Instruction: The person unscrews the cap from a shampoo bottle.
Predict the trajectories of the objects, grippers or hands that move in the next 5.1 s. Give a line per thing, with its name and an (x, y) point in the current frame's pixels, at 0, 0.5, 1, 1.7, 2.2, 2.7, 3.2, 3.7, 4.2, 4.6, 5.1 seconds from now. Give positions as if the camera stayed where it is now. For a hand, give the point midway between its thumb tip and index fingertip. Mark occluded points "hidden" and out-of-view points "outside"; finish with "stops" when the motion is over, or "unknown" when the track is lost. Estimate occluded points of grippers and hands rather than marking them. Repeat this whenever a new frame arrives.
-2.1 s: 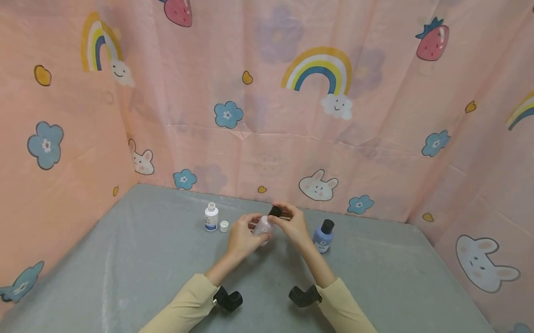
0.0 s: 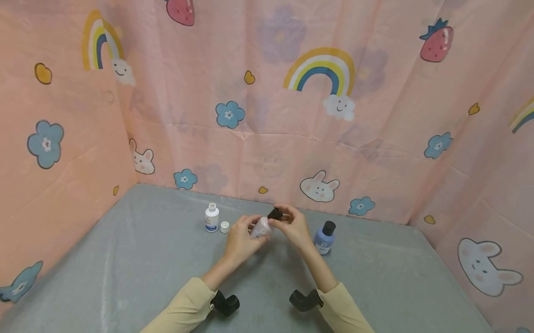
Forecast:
black bottle cap: (275, 215) (275, 214) (278, 215) (278, 217) (279, 218) (279, 223) (280, 226) (277, 228) (278, 232) stops
left hand: (274, 226) (272, 228) (269, 229) (269, 224) (267, 220) (270, 222) (270, 224) (270, 224) (270, 225) (267, 227) (270, 238)
right hand: (279, 211) (280, 212) (283, 212) (284, 214) (285, 215) (285, 221) (285, 225) (284, 228) stops

